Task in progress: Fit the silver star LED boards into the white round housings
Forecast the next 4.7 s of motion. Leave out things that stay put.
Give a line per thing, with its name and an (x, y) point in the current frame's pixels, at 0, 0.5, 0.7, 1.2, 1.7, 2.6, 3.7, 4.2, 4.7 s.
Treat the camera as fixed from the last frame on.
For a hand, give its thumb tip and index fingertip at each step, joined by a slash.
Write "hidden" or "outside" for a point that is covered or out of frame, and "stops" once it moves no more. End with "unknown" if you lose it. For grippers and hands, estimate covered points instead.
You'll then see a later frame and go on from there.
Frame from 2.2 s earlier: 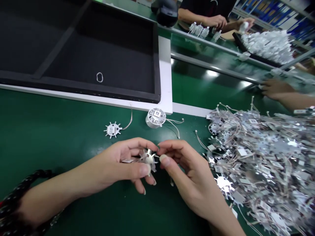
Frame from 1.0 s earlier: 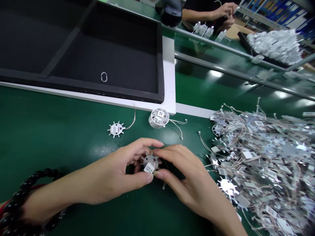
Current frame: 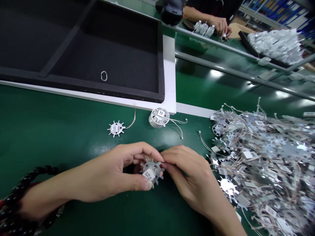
silver star LED board with wires: (153, 172) (152, 164) (151, 165) (151, 163) (149, 163) (133, 148) hidden (116, 135) (116, 135)
left hand: (155, 185)/(161, 164) (157, 174)/(161, 152) (156, 172)/(158, 151) (156, 176)/(158, 143) (155, 168)/(157, 151) (133, 152)/(141, 144) unknown
right hand: (165, 160)/(156, 166) (163, 165)/(156, 156) (163, 171)/(155, 158) (154, 171)/(156, 161) (151, 172)/(154, 163) (165, 150)/(159, 148) (232, 130)/(235, 126) (221, 138)/(220, 144) (189, 154)/(189, 160)

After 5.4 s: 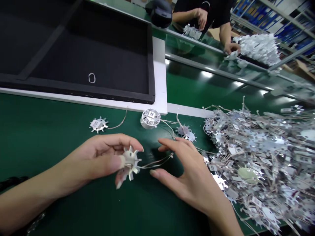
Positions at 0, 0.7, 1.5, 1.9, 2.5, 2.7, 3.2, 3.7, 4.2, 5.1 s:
silver star LED board with wires: (130, 163) (126, 150) (124, 136) (126, 137) (137, 159) (139, 166) (138, 166) (140, 164) (144, 164) (147, 160)
left hand: (135, 165)/(139, 154) (128, 143)/(136, 137) (118, 131)/(133, 121) (125, 132)/(133, 123) (140, 149)/(142, 151) (140, 152)/(141, 156) (136, 151)/(141, 156) (140, 163)/(145, 152) (143, 164)/(142, 156) (145, 170)/(143, 163)
right hand: (156, 163)/(157, 145) (171, 152)/(163, 153) (166, 158)/(158, 160) (175, 153)/(167, 157) (184, 155)/(187, 135) (142, 175)/(137, 155) (154, 161)/(148, 172) (153, 163)/(150, 154) (143, 175)/(146, 152) (146, 170)/(146, 152)

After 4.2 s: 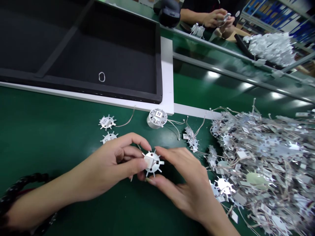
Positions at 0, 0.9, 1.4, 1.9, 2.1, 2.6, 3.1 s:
silver star LED board with wires: (152, 163) (155, 158) (152, 157) (152, 159) (155, 160) (150, 165) (150, 168)
left hand: (151, 162)/(149, 154) (152, 168)/(151, 161) (152, 169)/(149, 162) (154, 172)/(150, 163) (152, 166)/(150, 159) (150, 159)/(152, 158) (151, 170)/(153, 163)
right hand: (151, 172)/(154, 151) (154, 168)/(154, 150) (158, 163)/(153, 159) (153, 170)/(154, 165) (165, 161)/(158, 149) (157, 172)/(149, 178) (161, 165)/(154, 173)

